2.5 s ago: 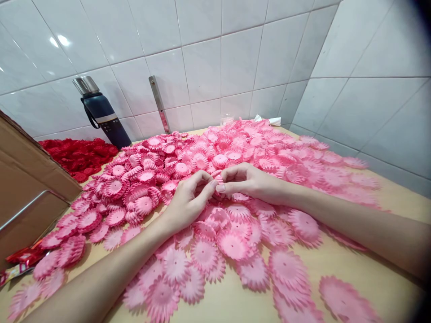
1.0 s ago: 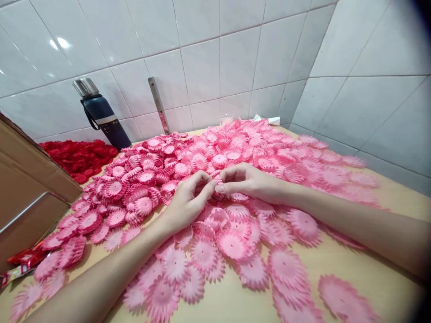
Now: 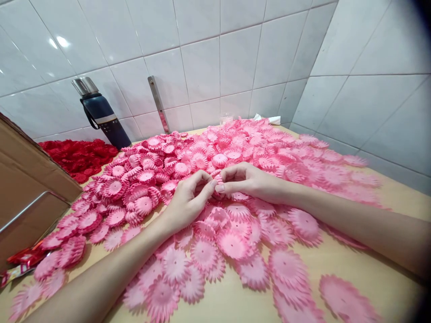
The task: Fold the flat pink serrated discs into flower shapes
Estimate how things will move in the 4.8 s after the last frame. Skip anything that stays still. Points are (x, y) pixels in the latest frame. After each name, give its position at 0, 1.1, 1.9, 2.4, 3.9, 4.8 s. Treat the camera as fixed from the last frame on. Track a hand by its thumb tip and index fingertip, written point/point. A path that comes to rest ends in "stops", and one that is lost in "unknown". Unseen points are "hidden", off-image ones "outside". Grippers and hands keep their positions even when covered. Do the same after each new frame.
left hand: (219, 184)/(218, 190) (220, 184)/(217, 191) (216, 180)/(216, 187) (210, 176)/(209, 184) (214, 179)/(212, 181) (210, 178)/(212, 188)
right hand: (218, 193)/(219, 193) (219, 194)/(221, 194) (220, 184)/(220, 188) (222, 184)/(228, 187) (219, 183)/(221, 188) (219, 183)/(218, 185)

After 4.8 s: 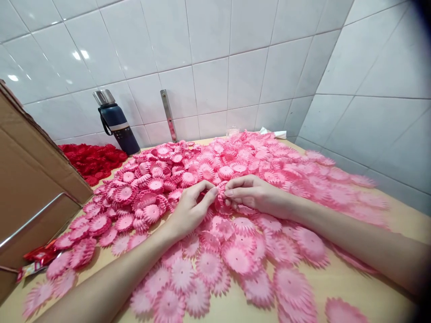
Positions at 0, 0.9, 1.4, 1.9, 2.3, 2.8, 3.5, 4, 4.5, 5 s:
left hand: (217, 190)/(219, 200) (216, 189)/(217, 195) (207, 182)/(207, 191) (211, 184)/(211, 188) (223, 194)/(222, 196) (222, 194)/(224, 198) (217, 191)/(221, 199) (220, 192)/(222, 200) (223, 195)/(224, 201) (212, 187)/(214, 197)
right hand: (226, 195)/(225, 198) (226, 193)/(231, 204) (228, 199)/(235, 203) (227, 196)/(231, 200) (226, 194)/(227, 197) (226, 194)/(225, 200) (225, 197)/(225, 200) (225, 196)/(225, 200) (224, 195)/(226, 202) (225, 197)/(230, 203)

